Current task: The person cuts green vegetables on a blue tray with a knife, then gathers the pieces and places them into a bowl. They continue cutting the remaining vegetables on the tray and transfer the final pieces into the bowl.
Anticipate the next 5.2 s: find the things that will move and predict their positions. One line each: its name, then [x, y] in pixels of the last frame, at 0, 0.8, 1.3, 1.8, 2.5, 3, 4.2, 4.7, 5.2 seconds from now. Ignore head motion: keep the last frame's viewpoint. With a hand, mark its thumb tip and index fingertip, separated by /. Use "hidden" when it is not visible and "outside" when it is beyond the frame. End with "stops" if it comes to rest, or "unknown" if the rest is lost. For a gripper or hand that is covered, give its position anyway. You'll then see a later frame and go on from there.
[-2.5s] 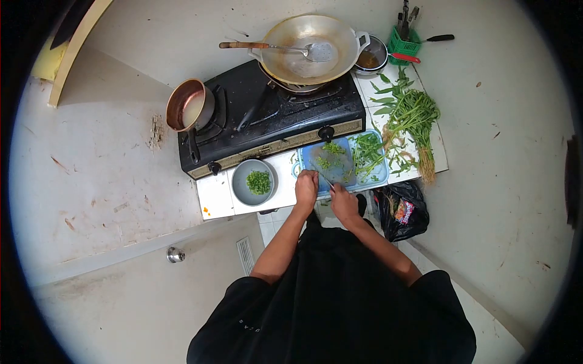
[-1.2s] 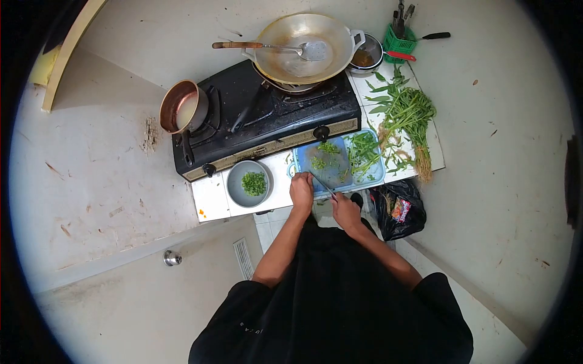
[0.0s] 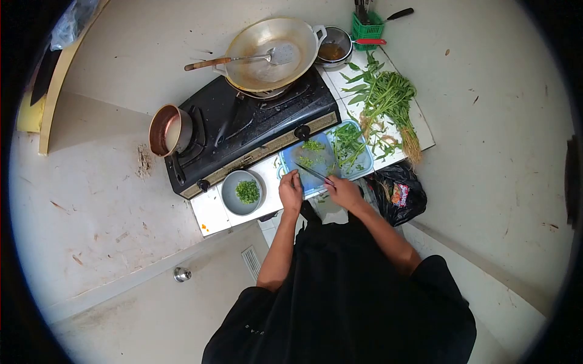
kitchen knife: [316, 175] [325, 158] [365, 172] [373, 174] [357, 171] [350, 171] [334, 150] [336, 172] [335, 174]
green vegetable stem: hidden hidden hidden [344, 141] [322, 151] [301, 173] [306, 166] [300, 168] [300, 170]
left hand: [296, 173]/[295, 169] [297, 178]/[297, 176] [342, 145]/[335, 141] [344, 146]/[335, 142] [318, 154]/[318, 158] [299, 176]/[298, 178] [304, 169]/[302, 168] [295, 172]/[296, 169] [291, 161]/[291, 160]
right hand: [327, 184]/[330, 180] [336, 166]/[338, 163] [369, 187]/[370, 186] [376, 191]/[380, 190] [365, 189]/[368, 187] [364, 170]/[363, 166] [348, 160]/[350, 157] [346, 184]/[349, 181] [346, 188]/[349, 184]

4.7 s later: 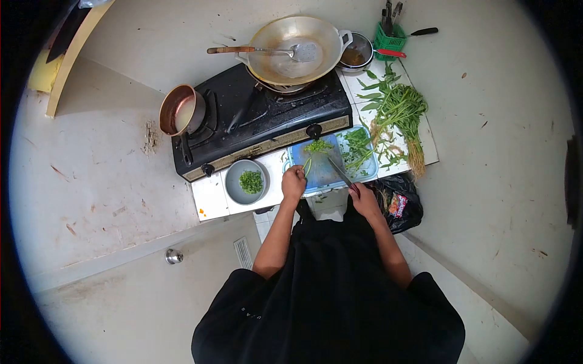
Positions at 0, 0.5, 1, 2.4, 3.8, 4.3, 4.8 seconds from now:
kitchen knife: [342, 174] [340, 176] [343, 182] [329, 182] [322, 177] [328, 184] [328, 185]
left hand: [302, 169]/[302, 166] [298, 157]/[299, 156] [311, 167]/[304, 166] [316, 175]/[312, 171] stops
right hand: [350, 187]/[353, 184] [349, 191]/[352, 188] [352, 196]/[355, 193] [336, 196]/[341, 192] [328, 187]/[331, 185] [336, 198]/[338, 194] [337, 197]/[341, 197]

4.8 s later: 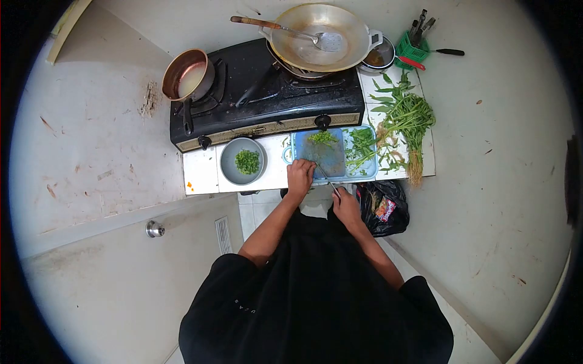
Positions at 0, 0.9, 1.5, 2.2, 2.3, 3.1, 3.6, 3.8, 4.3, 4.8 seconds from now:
kitchen knife: [327, 178] [328, 175] [325, 173] [326, 178] [326, 177] [321, 173] [319, 158] [322, 168] stops
right hand: [334, 192]/[338, 192] [335, 188]/[337, 187] [329, 181]/[332, 178] [332, 190]/[335, 188] [332, 190]/[334, 188] [326, 188]/[328, 186] [323, 174]/[327, 173] [326, 185]/[330, 184] stops

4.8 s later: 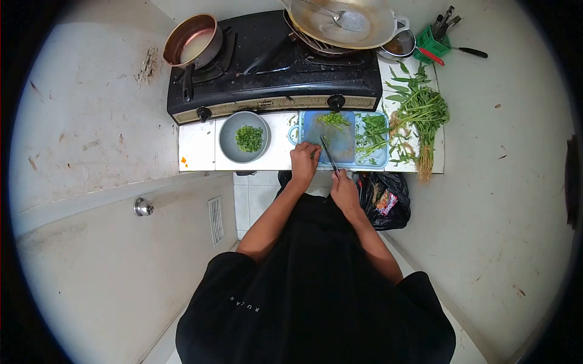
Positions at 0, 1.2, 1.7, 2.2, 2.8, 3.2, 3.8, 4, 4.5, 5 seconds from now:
kitchen knife: [330, 157] [324, 154] [327, 157] [325, 150] [329, 154] [326, 141] [329, 157] [329, 158] [330, 144] [330, 155]
right hand: [334, 174]/[338, 173] [330, 169]/[335, 168] [332, 174]/[337, 173] [327, 163]/[332, 162] [334, 171]/[339, 170] [330, 159]/[334, 159] [333, 173]/[338, 172] [334, 175]/[338, 173] [333, 163]/[338, 161] [335, 172]/[339, 171]

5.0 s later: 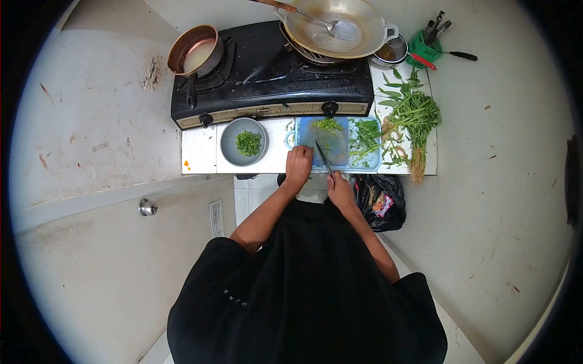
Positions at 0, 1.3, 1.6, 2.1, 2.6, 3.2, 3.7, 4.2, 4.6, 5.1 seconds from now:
kitchen knife: [324, 158] [321, 161] [321, 160] [318, 147] [318, 159] [319, 147] [318, 160] [321, 151] [318, 157] [315, 152]
right hand: [329, 175]/[333, 174] [326, 176]/[331, 175] [326, 176]/[331, 175] [322, 161]/[327, 161] [323, 175]/[328, 174] [322, 163]/[327, 163] [323, 176]/[328, 175] [324, 166]/[329, 166] [322, 172]/[327, 172] [319, 165]/[324, 163]

